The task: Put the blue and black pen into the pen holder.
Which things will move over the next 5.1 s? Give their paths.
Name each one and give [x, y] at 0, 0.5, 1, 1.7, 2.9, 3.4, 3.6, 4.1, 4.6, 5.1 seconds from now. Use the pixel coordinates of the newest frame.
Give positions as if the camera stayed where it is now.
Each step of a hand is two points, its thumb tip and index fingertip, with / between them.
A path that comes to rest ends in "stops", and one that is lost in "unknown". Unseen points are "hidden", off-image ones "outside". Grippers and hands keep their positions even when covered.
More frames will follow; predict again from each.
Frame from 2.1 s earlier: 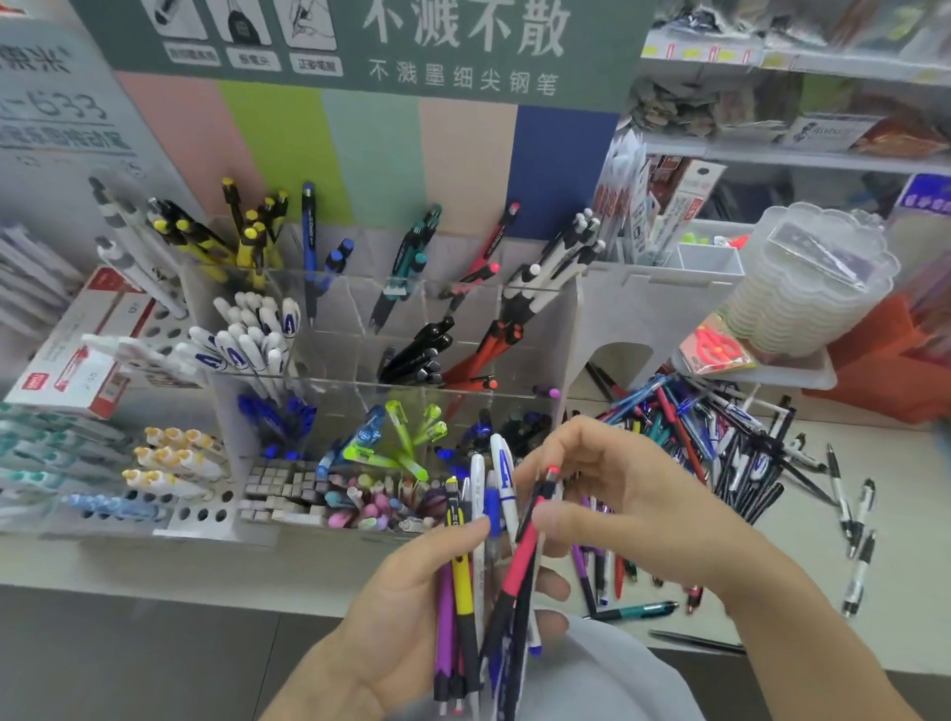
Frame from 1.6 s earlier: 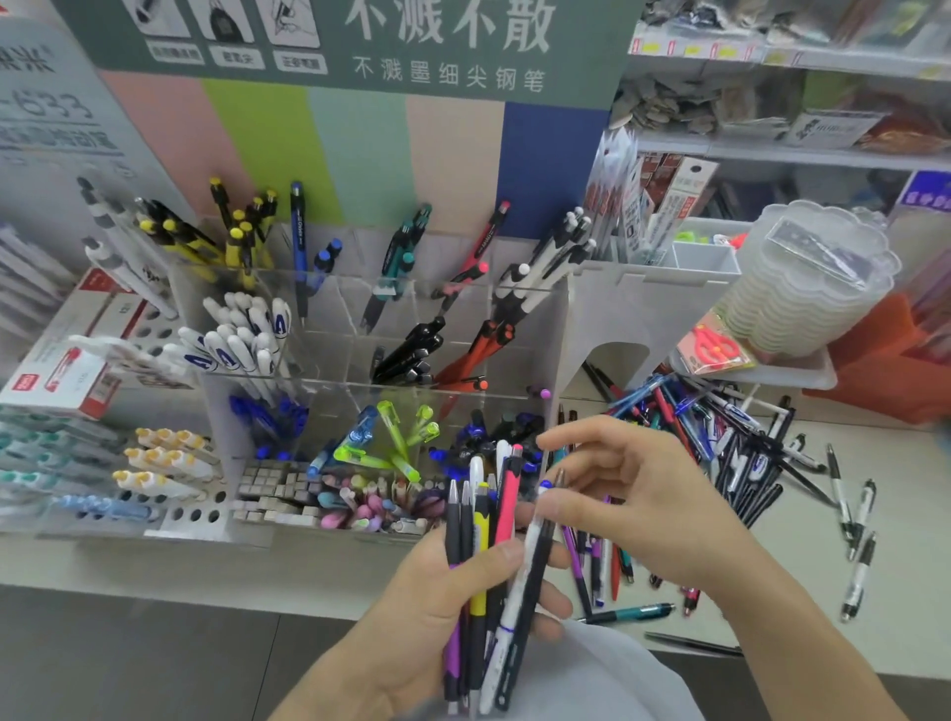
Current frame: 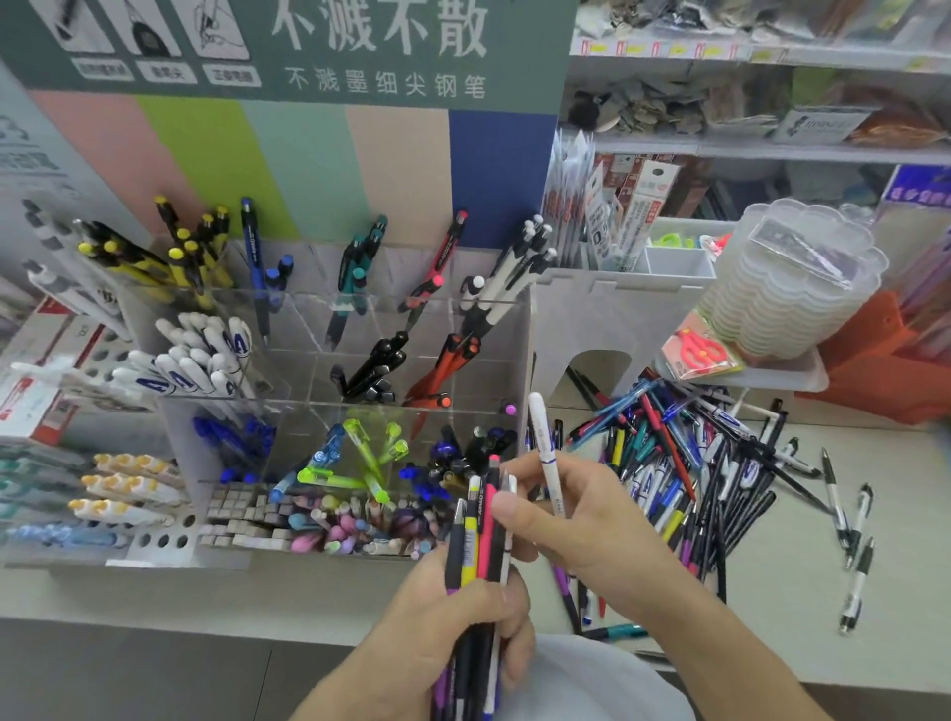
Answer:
yellow and black pen: [468, 572] [473, 570] [478, 567] [470, 552] hidden [192, 500] [220, 503] [292, 510] [376, 545] [390, 556]
blue pen: hidden hidden hidden hidden hidden [194, 462] [236, 473] [346, 501] [412, 540] [427, 568]
purple and black pen: [449, 617] [455, 595] [462, 574] [450, 554] hidden [191, 542] [216, 544] [279, 548] [359, 596] [380, 628]
bunch of white pens with blue clips: [548, 468] [553, 476] [581, 487] [558, 504] [469, 504] [265, 351] [282, 376] [292, 389] stops
black pen: hidden hidden hidden hidden hidden [208, 496] [237, 495] [313, 494] [427, 496] [542, 482]
pink and black pen: [486, 543] [493, 535] [501, 527] [465, 499] hidden [165, 450] [205, 456] [306, 470] [401, 485] [404, 511]
right hand: [494, 504]/[494, 493] [524, 506]/[500, 514] [605, 436]/[581, 441] [572, 464]/[551, 481] [451, 472]/[454, 466] [273, 353]/[249, 346] [264, 375]/[259, 343] [311, 444]/[294, 383] [432, 419]/[458, 399] [571, 398]/[569, 371]

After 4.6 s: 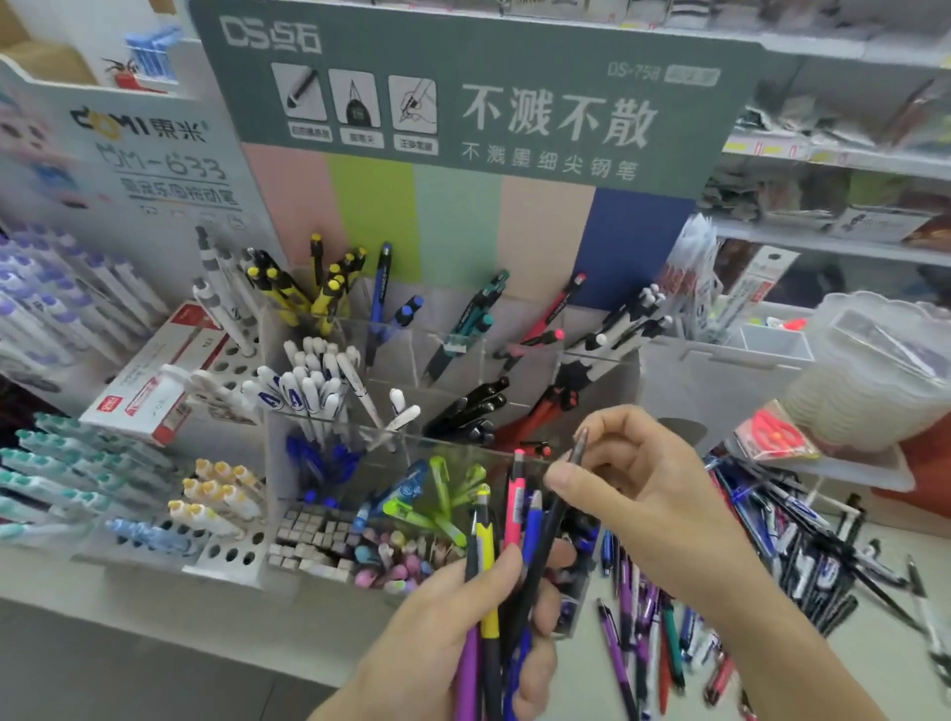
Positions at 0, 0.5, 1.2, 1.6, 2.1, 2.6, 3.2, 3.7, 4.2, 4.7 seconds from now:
yellow and black pen: [487, 587] [498, 601] [408, 574] [410, 569] [453, 576] [456, 575] [396, 510] [419, 509] [491, 504] [483, 462]
blue pen: [525, 587] [535, 620] [439, 572] [439, 562] [481, 563] [474, 556] [415, 504] [420, 484] [449, 491] [461, 491]
purple and black pen: [470, 639] [486, 677] [403, 642] [395, 622] [420, 617] [442, 629] [436, 609] [442, 575] [447, 541] [459, 530]
black pen: [545, 543] [667, 539] [582, 383] [470, 408] stops
pink and black pen: [514, 528] [508, 552] [407, 510] [412, 498] [479, 512] [595, 435] [464, 579] [521, 504] [641, 271] [514, 314]
pink and black pen: hidden hidden hidden [421, 659] [436, 642] [451, 614] [441, 587] [484, 544] [625, 294] [552, 316]
left hand: [543, 566]/[579, 566] [566, 593]/[587, 572] [454, 554]/[480, 560] [455, 546]/[472, 510] [493, 548]/[531, 542] [462, 519]/[523, 518] [406, 506]/[435, 457] [469, 515]/[464, 534] [488, 469]/[518, 479] [473, 451]/[503, 435]
right hand: [549, 466]/[572, 449] [709, 462]/[694, 434] [556, 387]/[529, 378] [468, 405]/[491, 353] [488, 402]/[479, 404] [638, 412]/[662, 405] [476, 631]/[479, 610] [569, 535]/[545, 500] [674, 272]/[655, 240] [515, 481]/[549, 482]

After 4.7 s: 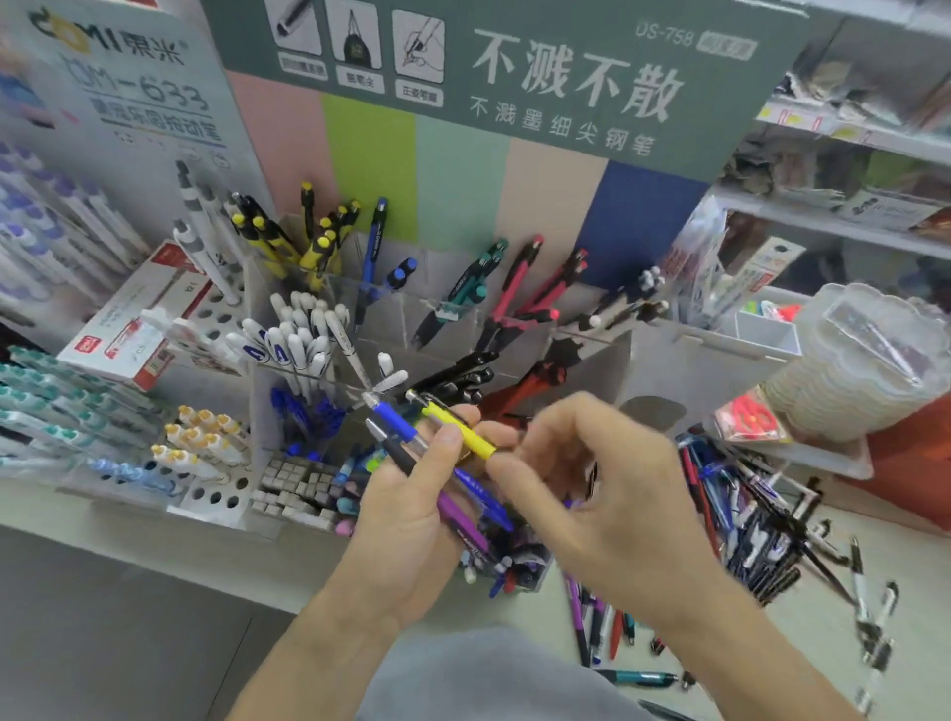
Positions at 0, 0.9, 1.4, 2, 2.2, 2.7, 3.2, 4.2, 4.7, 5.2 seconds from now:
yellow and black pen: [467, 437] [374, 461] [339, 493] [388, 483] [381, 469] [395, 472] [418, 497] [285, 409] [225, 142] [289, 196]
blue pen: [443, 462] [398, 449] [456, 460] [437, 444] [426, 455] [451, 459] [476, 500] [332, 412] [312, 414] [319, 424]
purple and black pen: [438, 498] [407, 495] [472, 476] [518, 423] [628, 393] [585, 432] [567, 410] stops
left hand: [458, 425]/[489, 411] [412, 413]/[407, 439] [402, 514]/[413, 502] [432, 478]/[452, 491] [430, 459]/[451, 458] [446, 468]/[449, 460] [463, 506]/[482, 492] [286, 437]/[282, 403] [242, 177]/[216, 143] [299, 191]/[277, 204]
right hand: [496, 459]/[529, 462] [466, 487]/[461, 481] [486, 433]/[486, 428] [542, 404]/[532, 374] [670, 380]/[683, 357] [571, 434]/[585, 421] [597, 392]/[612, 376] [314, 417]/[317, 397] [310, 417]/[308, 392] [320, 434]/[319, 423]

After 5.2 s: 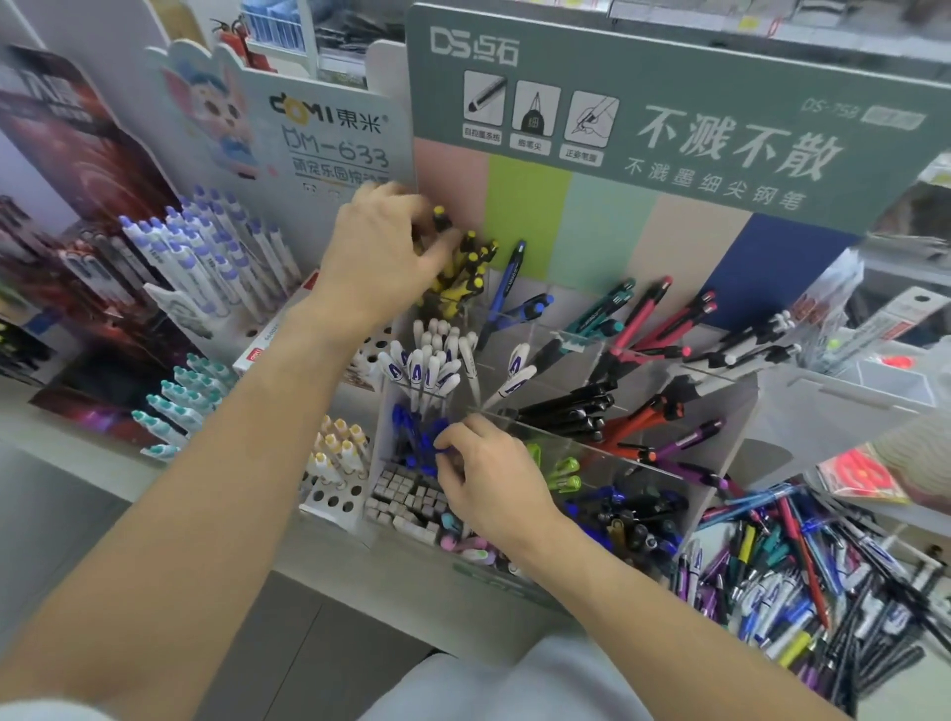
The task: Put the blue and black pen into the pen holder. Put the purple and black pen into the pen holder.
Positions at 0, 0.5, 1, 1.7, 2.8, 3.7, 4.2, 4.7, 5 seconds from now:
bunch of assorted pens: [743, 602] [743, 602] [743, 602] [743, 602] [831, 675] [790, 656] [806, 627] [877, 645] [846, 648]
bunch of purple and black pens: hidden hidden hidden hidden hidden hidden hidden [832, 604] [805, 603]
left hand: [455, 234]/[431, 244] [515, 273]/[494, 250] [504, 251]/[511, 230] [696, 666]/[655, 614] [754, 661]/[731, 654] [805, 668]/[720, 651] [784, 646]/[753, 643] [877, 689]/[859, 672] [847, 690]/[825, 671]
right hand: [441, 449]/[437, 439] [464, 461]/[455, 454] [780, 565]/[781, 555] outside/[813, 708] [863, 708]/[888, 684] [766, 675]/[762, 698] [799, 611]/[768, 624] [865, 545]/[840, 526] [818, 553]/[828, 522]

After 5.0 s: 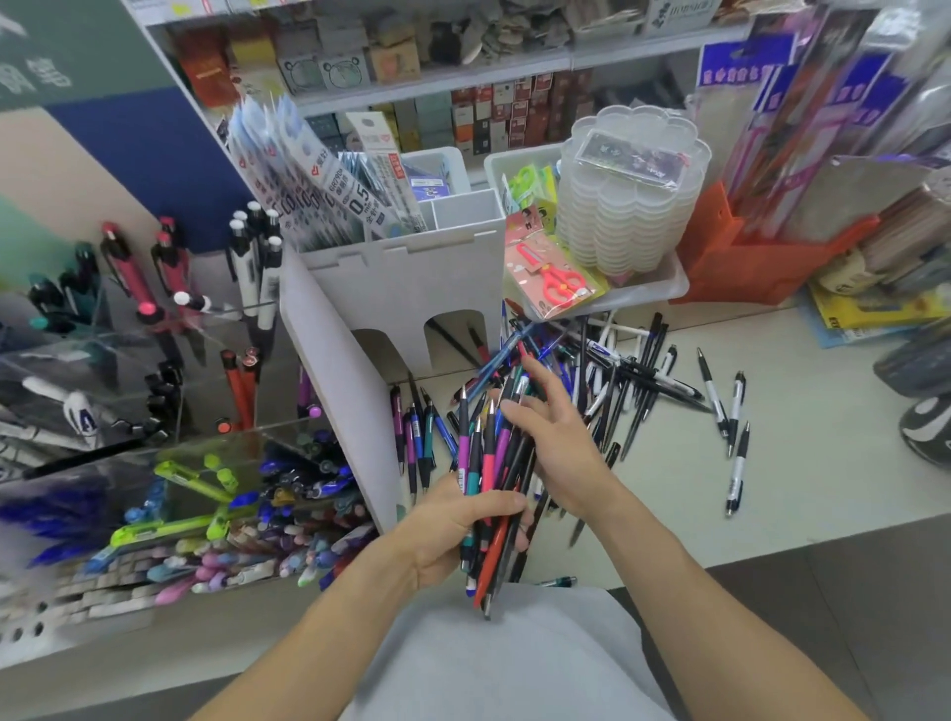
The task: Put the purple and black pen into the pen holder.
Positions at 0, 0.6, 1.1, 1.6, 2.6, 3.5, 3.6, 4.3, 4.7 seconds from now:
bunch of assorted pens: [493, 488] [523, 513] [512, 537] [494, 497] [452, 557] [444, 551] [444, 553] [430, 531] [449, 546]
bunch of purple and black pens: [493, 450] [536, 521] [522, 534] [499, 470] [456, 461] [451, 451] [450, 449] [507, 424] [494, 496]
left hand: [532, 508]/[525, 498] [558, 571]/[553, 530] [553, 565]/[548, 531] [533, 515]/[516, 473] [471, 565]/[467, 534] [461, 568]/[475, 522] [460, 565]/[476, 500] [452, 538]/[446, 511] [493, 546]/[485, 540]
right hand: [495, 398]/[510, 359] [521, 441]/[520, 399] [502, 447]/[477, 450] [488, 463]/[510, 469] [414, 493]/[410, 474] [424, 508]/[412, 482] [424, 509]/[414, 480] [554, 405]/[549, 394] [533, 456]/[530, 448]

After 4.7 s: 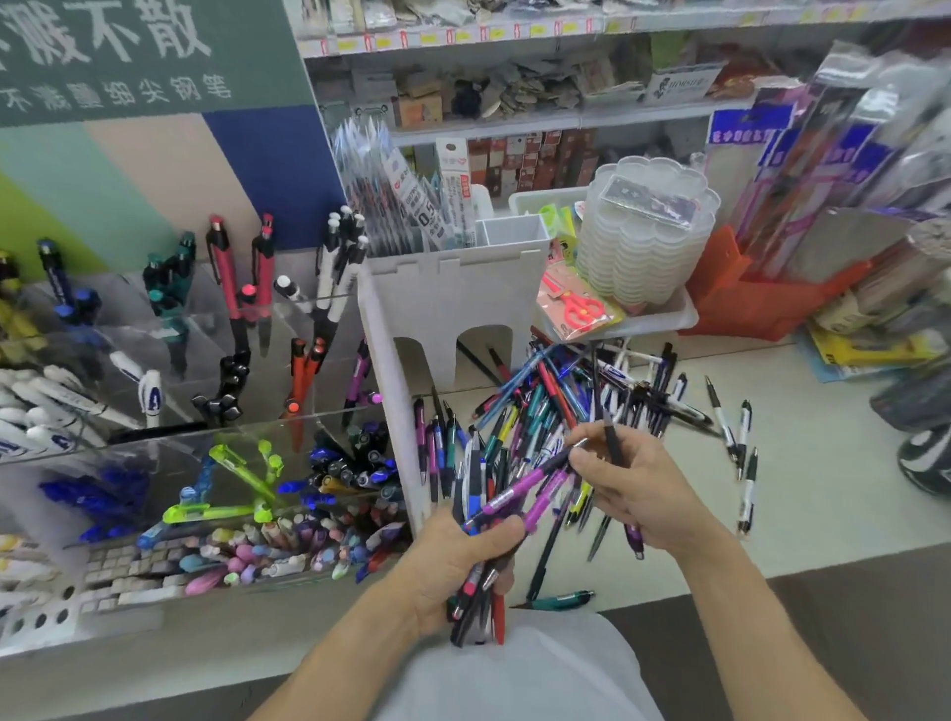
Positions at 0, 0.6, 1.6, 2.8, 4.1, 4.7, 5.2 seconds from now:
bunch of assorted pens: [478, 547] [468, 496] [502, 524] [454, 565] [455, 567] [440, 559] [390, 583]
bunch of purple and black pens: [532, 491] [498, 458] [545, 501] [545, 517] [518, 498] [524, 477] [461, 428]
left hand: [539, 531]/[520, 537] [504, 465]/[494, 463] [542, 537]/[531, 508] [500, 549]/[495, 533] [478, 528]/[493, 513] [475, 543]/[473, 514] [435, 588]/[451, 523]
right hand: [570, 454]/[564, 449] [518, 500]/[544, 523] [575, 556]/[559, 504] [551, 468]/[550, 463] [459, 516]/[470, 511] [464, 486]/[467, 458] [427, 464]/[416, 464]

